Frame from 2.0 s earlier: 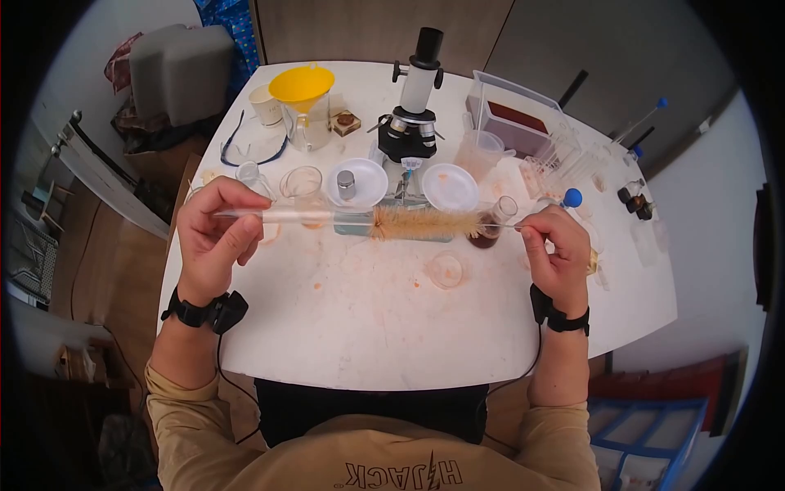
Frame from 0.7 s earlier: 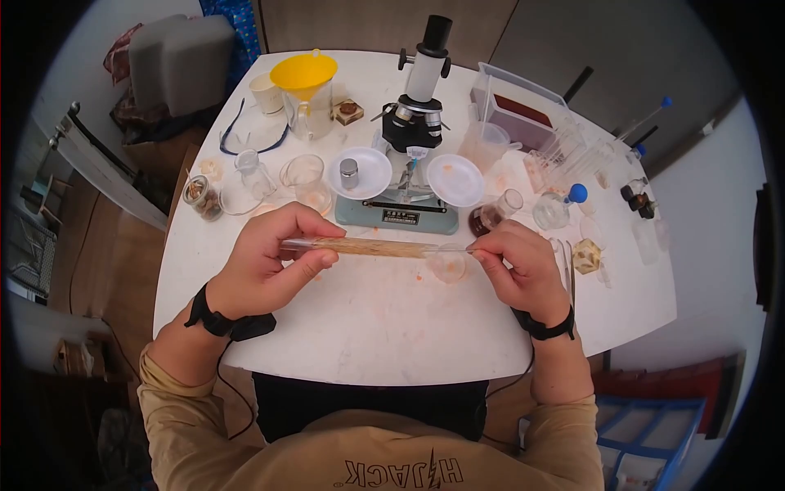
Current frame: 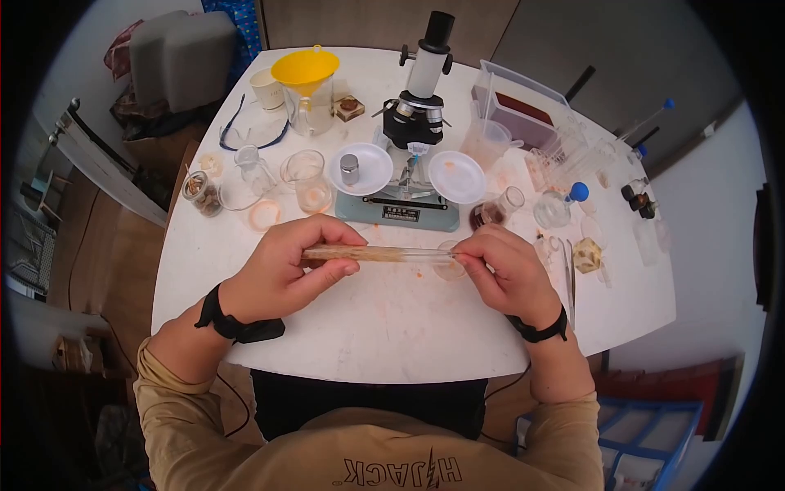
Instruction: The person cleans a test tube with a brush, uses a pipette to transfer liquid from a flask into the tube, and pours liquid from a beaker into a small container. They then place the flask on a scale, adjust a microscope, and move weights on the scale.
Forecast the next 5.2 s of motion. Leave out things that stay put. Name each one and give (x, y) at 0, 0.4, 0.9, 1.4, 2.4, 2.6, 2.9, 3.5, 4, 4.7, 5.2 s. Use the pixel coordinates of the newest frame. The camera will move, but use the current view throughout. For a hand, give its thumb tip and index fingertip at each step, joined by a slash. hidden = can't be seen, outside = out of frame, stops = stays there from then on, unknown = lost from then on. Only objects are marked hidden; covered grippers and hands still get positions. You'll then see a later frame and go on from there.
clear glass test tube: (380, 254) (383, 264) (353, 246) (273, 185) (290, 202) (293, 205) (309, 221) (372, 267) (373, 270) (274, 194) (291, 210)
test tube brush with tan bristles: (374, 254) (375, 264) (385, 248) (448, 199) (437, 215) (436, 216) (427, 230) (375, 268) (373, 270) (434, 220) (431, 229)
left hand: (350, 268)/(355, 247) (358, 282)/(371, 257) (324, 256)/(329, 235) (222, 188)/(239, 179) (249, 207)/(257, 193) (253, 209)/(260, 195) (277, 222)/(281, 208) (350, 280)/(358, 258) (355, 282)/(362, 257) (232, 200)/(244, 189) (262, 210)/(264, 201)
right hand: (461, 259)/(462, 255) (456, 269)/(463, 263) (476, 263)/(483, 263) (524, 231)/(526, 231) (518, 235)/(519, 230) (516, 237)/(517, 233) (508, 243)/(509, 239) (456, 278)/(458, 276) (447, 284)/(449, 281) (511, 247)/(506, 249) (508, 248)/(505, 250)

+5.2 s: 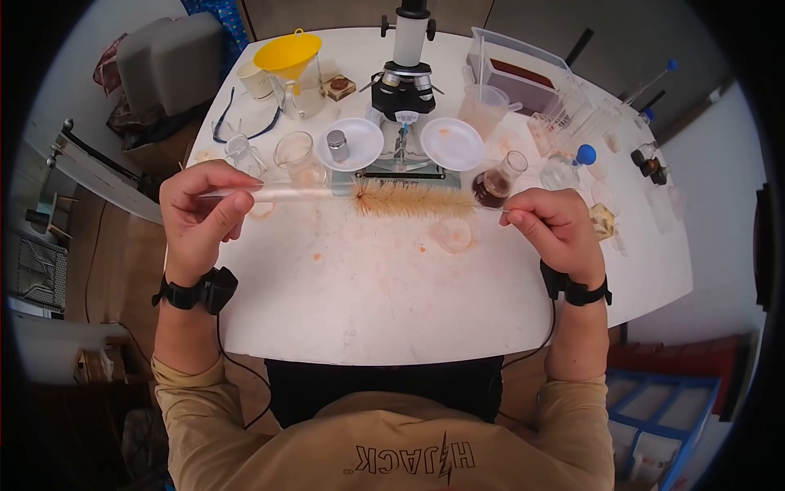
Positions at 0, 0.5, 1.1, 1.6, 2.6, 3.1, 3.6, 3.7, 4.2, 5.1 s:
clear glass test tube: (277, 193) (279, 192) (284, 191) (329, 217) (368, 242) (376, 247) (375, 255) (371, 251) (323, 220) (293, 194)
test tube brush with tan bristles: (428, 200) (427, 198) (428, 200) (406, 220) (375, 242) (377, 248) (376, 255) (372, 251) (394, 223) (441, 197)
left hand: (247, 196)/(249, 187) (248, 195)/(252, 185) (251, 196)/(256, 186) (307, 223)/(307, 209) (350, 254)/(358, 234) (356, 264)/(369, 239) (356, 264)/(365, 249) (352, 260)/(359, 246) (294, 222)/(300, 211) (259, 199)/(268, 189)
right hand: (511, 215)/(509, 218) (510, 214)/(506, 217) (508, 216)/(506, 216) (486, 233)/(480, 231) (455, 253)/(454, 254) (456, 261)/(457, 260) (456, 265)/(455, 266) (457, 264)/(452, 265) (484, 237)/(480, 240) (520, 214)/(520, 222)

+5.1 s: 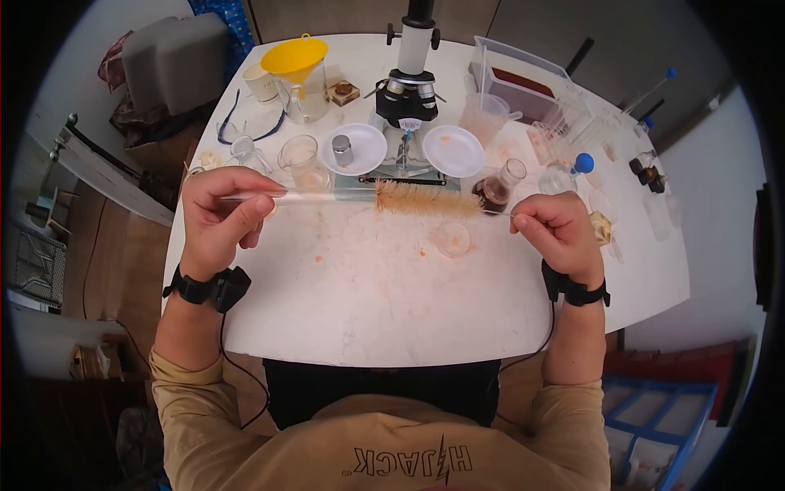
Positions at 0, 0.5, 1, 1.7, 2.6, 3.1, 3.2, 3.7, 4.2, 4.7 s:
clear glass test tube: (298, 196) (341, 224) (368, 243) (368, 252) (270, 181) (282, 190) (283, 190) (286, 196) (335, 224) (376, 253)
test tube brush with tan bristles: (442, 203) (409, 229) (372, 245) (371, 252) (426, 199) (426, 205) (425, 206) (426, 208) (398, 231) (376, 253)
left hand: (266, 200)/(273, 191) (315, 228)/(320, 217) (346, 255)/(353, 243) (349, 264)/(358, 248) (230, 179)/(244, 174) (248, 187)/(260, 182) (249, 189)/(260, 185) (253, 195)/(260, 190) (310, 231)/(314, 219) (351, 265)/(357, 249)
right hand: (519, 221)/(518, 228) (489, 241)/(488, 244) (455, 260)/(451, 262) (452, 264)/(447, 266) (509, 222)/(507, 230) (507, 225)/(505, 232) (507, 223)/(505, 231) (504, 224)/(503, 231) (478, 242)/(476, 248) (453, 264)/(450, 267)

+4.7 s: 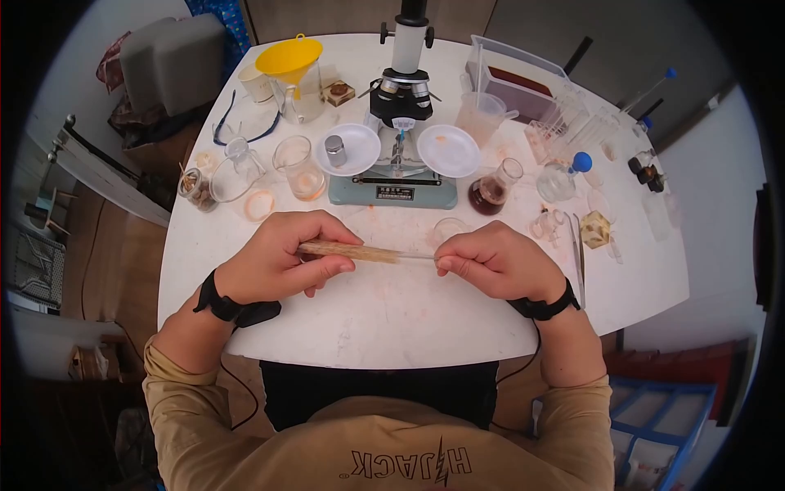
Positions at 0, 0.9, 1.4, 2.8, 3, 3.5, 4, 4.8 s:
clear glass test tube: (369, 254) (333, 224) (256, 173) (350, 236) (367, 250) (364, 252) (334, 228) (269, 182)
test tube brush with tan bristles: (369, 254) (375, 230) (419, 197) (383, 240) (370, 251) (366, 253) (376, 236) (420, 194)
left hand: (344, 267)/(351, 250) (294, 220)/(301, 216) (203, 172)/(221, 174) (320, 242)/(323, 231) (340, 261)/(343, 244) (342, 261)/(341, 244) (291, 221)/(294, 214) (210, 172)/(228, 173)
right hand: (448, 265)/(445, 268) (467, 249)/(464, 254) (503, 220)/(502, 229) (465, 254)/(462, 257) (452, 264)/(450, 267) (451, 264)/(449, 271) (474, 255)/(469, 259) (506, 221)/(503, 230)

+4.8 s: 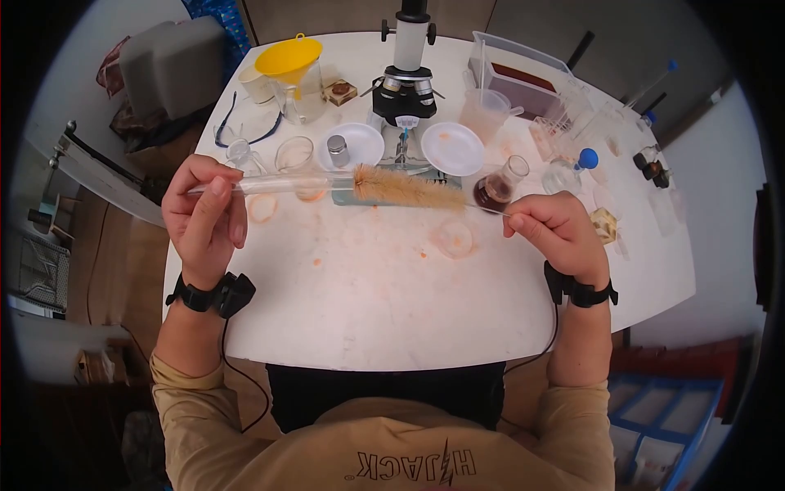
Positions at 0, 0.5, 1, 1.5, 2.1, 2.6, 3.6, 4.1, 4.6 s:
clear glass test tube: (271, 184) (275, 185) (331, 219) (372, 255) (366, 255) (340, 233) (323, 214) (330, 215) (333, 220)
test tube brush with tan bristles: (426, 194) (426, 196) (399, 229) (374, 254) (371, 256) (392, 239) (406, 233) (408, 218) (400, 216)
left hand: (210, 176)/(229, 176) (222, 175)/(238, 178) (290, 211)/(297, 209) (350, 265)/(360, 247) (331, 255)/(342, 243) (293, 234)/(304, 224) (264, 208)/(284, 198) (277, 209)/(295, 203) (280, 212)/(296, 207)
right hand: (513, 220)/(510, 230) (509, 223)/(508, 231) (484, 243)/(481, 249) (459, 267)/(454, 268) (472, 267)/(467, 271) (500, 254)/(492, 257) (486, 242)/(478, 236) (486, 228)/(483, 220) (484, 223)/(476, 213)

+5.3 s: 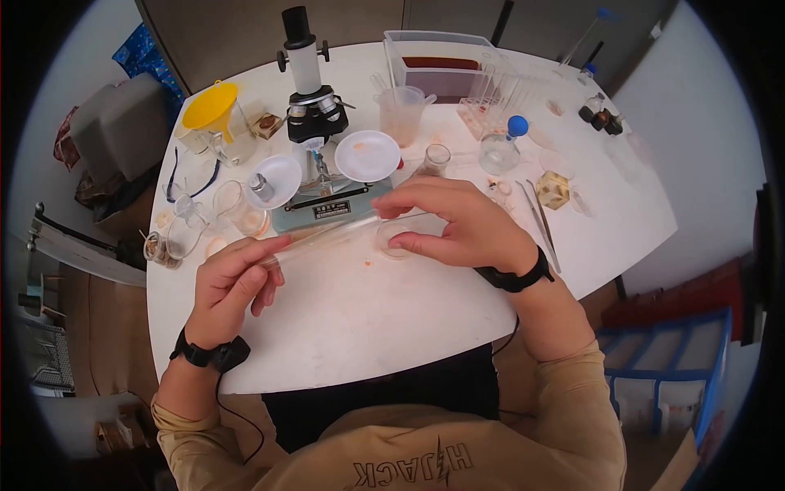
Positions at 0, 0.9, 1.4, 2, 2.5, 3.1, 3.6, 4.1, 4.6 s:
clear glass test tube: (321, 241) (486, 107) (516, 96) (502, 105) (497, 103) hidden hidden hidden hidden
left hand: (262, 268)/(283, 237) (281, 268)/(299, 257) (276, 265)/(295, 255) (272, 261)/(292, 254) (274, 264)/(294, 256) (261, 256)/(281, 250) (245, 246)/(266, 240) (236, 243)/(256, 237) (240, 245)/(259, 239)
right hand: (400, 240)/(384, 208) (540, 96)/(536, 89) (545, 77)/(550, 82) (519, 84)/(525, 88) (514, 90)/(519, 92) (512, 91)/(510, 88) (394, 242)/(388, 230) (357, 239)/(360, 233) (345, 236)/(348, 235)

